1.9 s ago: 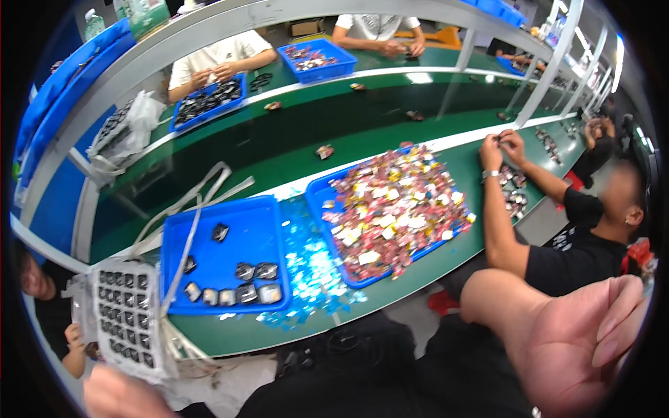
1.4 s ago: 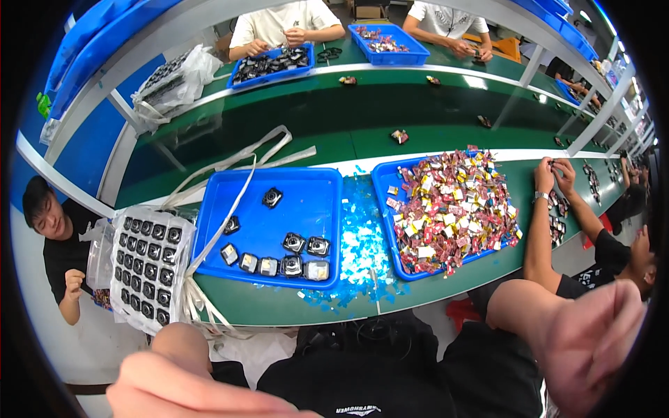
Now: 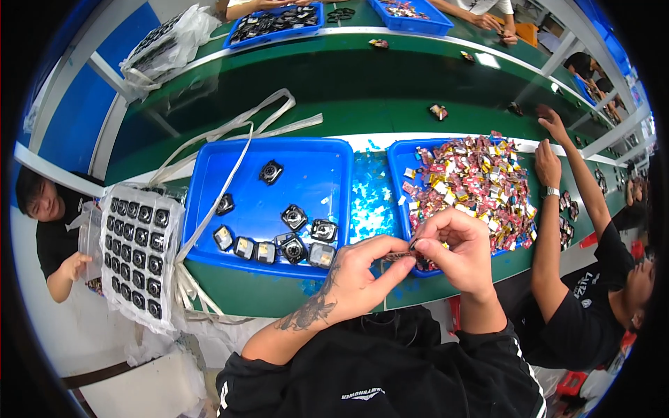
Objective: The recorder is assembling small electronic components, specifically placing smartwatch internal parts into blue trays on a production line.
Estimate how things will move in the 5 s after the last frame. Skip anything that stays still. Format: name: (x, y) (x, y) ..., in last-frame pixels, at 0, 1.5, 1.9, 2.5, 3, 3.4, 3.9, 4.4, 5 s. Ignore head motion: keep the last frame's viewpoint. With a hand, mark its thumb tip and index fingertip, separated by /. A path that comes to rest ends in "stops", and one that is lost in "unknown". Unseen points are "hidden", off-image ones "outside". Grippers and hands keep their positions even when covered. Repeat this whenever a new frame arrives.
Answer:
black smartwatch case: hidden hidden hidden (352, 243) (368, 245) (364, 248) (364, 247) (365, 251) (368, 262)
red circuit board with battery: (401, 254) (385, 273) (436, 252) (363, 275) (374, 273) (367, 273) (370, 278) (373, 283) (375, 277)
left hand: (406, 260)/(408, 250) (381, 269)/(392, 267) (317, 251)/(311, 240) (350, 251)/(349, 228) (363, 263)/(366, 234) (361, 268)/(364, 239) (359, 270)/(363, 240) (360, 271)/(362, 241) (359, 276)/(360, 248)
right hand: (416, 244)/(424, 238) (394, 259)/(384, 246) (438, 251)/(433, 243) (366, 268)/(364, 252) (381, 258)/(381, 252) (374, 260)/(376, 256) (376, 261)/(376, 260) (377, 263)/(377, 261) (373, 272)/(390, 266)

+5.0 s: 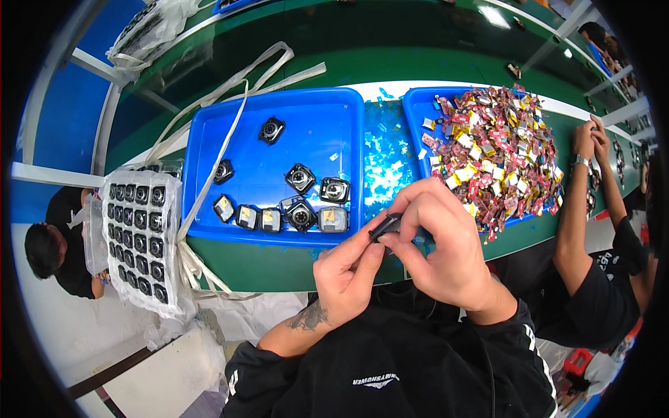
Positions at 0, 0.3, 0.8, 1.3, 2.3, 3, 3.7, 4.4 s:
black smartwatch case: (386, 227) (381, 219) (376, 202) (382, 224) (366, 226) (393, 59) (428, 47) (428, 47)
red circuit board with battery: (393, 246) (394, 242) (396, 234) (381, 235) (364, 233) (389, 56) (425, 44) (425, 44)
black smartwatch case: (300, 178) (300, 178) (300, 178) (300, 178) (300, 178) (304, 157) (351, 230) (330, 192)
left hand: (376, 243)/(375, 210) (375, 239)/(374, 207) (370, 232)/(369, 192) (391, 250)/(392, 233) (379, 240)/(353, 187) (304, 175)/(297, 164) (347, 220)/(355, 206) (364, 222)/(367, 201)
right hand: (392, 238)/(413, 231) (390, 228)/(407, 216) (411, 237)/(414, 228) (406, 249)/(415, 236) (388, 233)/(388, 199) (379, 64)/(383, 55) (461, 175)/(470, 158) (517, 135)/(517, 130)

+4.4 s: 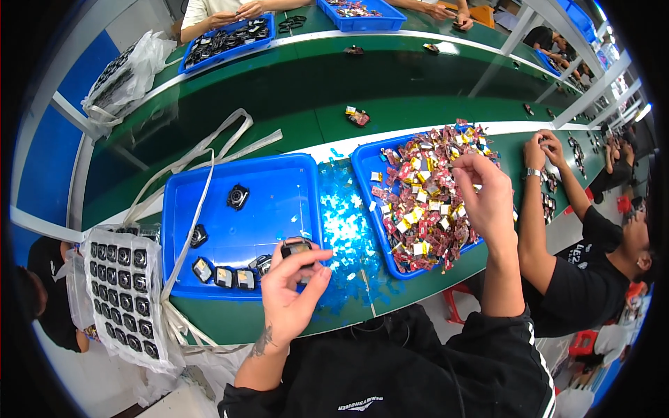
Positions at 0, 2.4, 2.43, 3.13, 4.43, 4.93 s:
black smartwatch case: (296, 250) (332, 252) (334, 252) (333, 255) (335, 268) (332, 260)
red circuit board with battery: (457, 167) (352, 279) (353, 280) (352, 287) (350, 284) (340, 276)
left hand: (328, 272)/(328, 254) (335, 271)/(324, 230) (335, 271)/(326, 232) (337, 274)/(332, 238) (344, 285)/(347, 274) (338, 285)/(342, 257)
right hand: (458, 172)/(458, 168) (350, 264)/(346, 255) (350, 264)/(349, 256) (344, 266)/(354, 260) (357, 278)/(361, 264) (351, 272)/(363, 261)

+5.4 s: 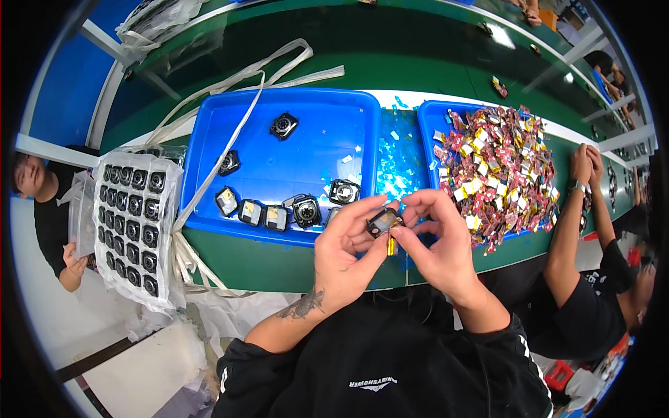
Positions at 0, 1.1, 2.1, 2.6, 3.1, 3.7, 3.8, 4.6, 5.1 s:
black smartwatch case: (384, 222) (466, 67) stops
red circuit board with battery: (392, 238) (467, 70) stops
black smartwatch case: (344, 192) (364, 200) (361, 205) (404, 211) (380, 207) (379, 207) (380, 206) (391, 224) (387, 202)
red circuit board with battery: hidden hidden (507, 180) (443, 242) (419, 227) (416, 225) (412, 227) (419, 230) (394, 235)
left hand: (386, 237)/(379, 192) (377, 235)/(360, 174) (380, 221)/(390, 216) (434, 266)/(436, 231) (412, 242)/(414, 226) (410, 235)/(408, 222) (407, 235)/(408, 222) (407, 239)/(418, 220) (385, 225)/(383, 178)
right hand: (395, 230)/(404, 201) (393, 195)/(390, 178) (514, 182)/(515, 176) (455, 236)/(462, 235) (423, 234)/(419, 225) (421, 219)/(428, 214) (417, 227)/(425, 225) (428, 225)/(420, 219) (400, 216)/(398, 206)

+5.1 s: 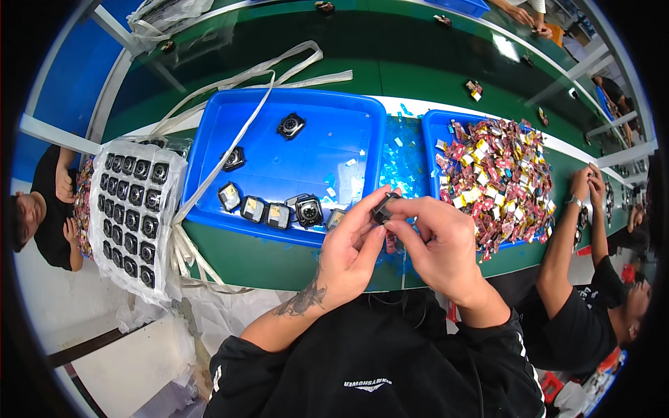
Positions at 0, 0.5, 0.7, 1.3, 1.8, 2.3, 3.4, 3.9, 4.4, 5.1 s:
black smartwatch case: (385, 208) (391, 208) (395, 208) (412, 226) (392, 207) (392, 224) (378, 238) (377, 232) (378, 228) (384, 226)
red circuit board with battery: (391, 240) (397, 239) (400, 240) (419, 257) (411, 238) (401, 244) (373, 246) (375, 240) stops
left hand: (382, 230)/(382, 184) (381, 234)/(384, 189) (379, 236)/(382, 190) (373, 247)/(383, 205) (366, 222)/(362, 180) (383, 257)/(391, 230) (386, 258)/(391, 240) (390, 253)/(395, 235) (385, 249)/(391, 217) (392, 240)/(372, 193)
right hand: (397, 221)/(396, 212) (394, 222)/(397, 217) (395, 225)/(396, 218) (395, 242)/(416, 246) (403, 249)/(401, 225) (412, 244)/(408, 227) (410, 256)/(415, 245) (406, 248)/(422, 227) (403, 243)/(420, 220) (403, 234)/(407, 200)

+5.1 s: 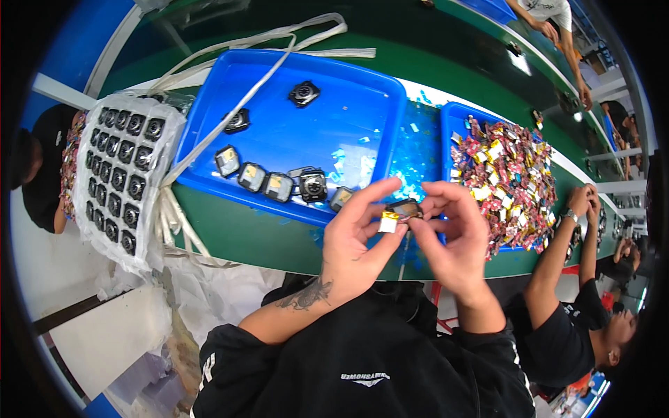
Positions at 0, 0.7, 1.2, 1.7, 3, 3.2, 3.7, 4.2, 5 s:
black smartwatch case: (405, 210) (516, 84) stops
red circuit board with battery: (394, 219) (515, 81) stops
black smartwatch case: (313, 186) (334, 186) (375, 227) (375, 220) (360, 193) (408, 148) (426, 180) (411, 193) (385, 191)
red circuit board with battery: hidden hidden hidden hidden (481, 132) (505, 173) (455, 197) (426, 226) (410, 224)
left hand: (403, 227)/(388, 176) (334, 201)/(342, 191) (374, 224)/(379, 208) (369, 223)/(376, 194) (362, 212)/(373, 191) (427, 178)/(433, 160) (445, 205)/(447, 193) (422, 220)/(429, 219) (382, 195)/(374, 176)
right hand: (414, 223)/(424, 187) (390, 114)/(385, 120) (435, 153)/(443, 146) (469, 129)/(474, 126) (492, 136)/(497, 132) (503, 165)/(513, 166) (461, 197)/(473, 192) (432, 212)/(431, 196) (425, 227)/(422, 219)

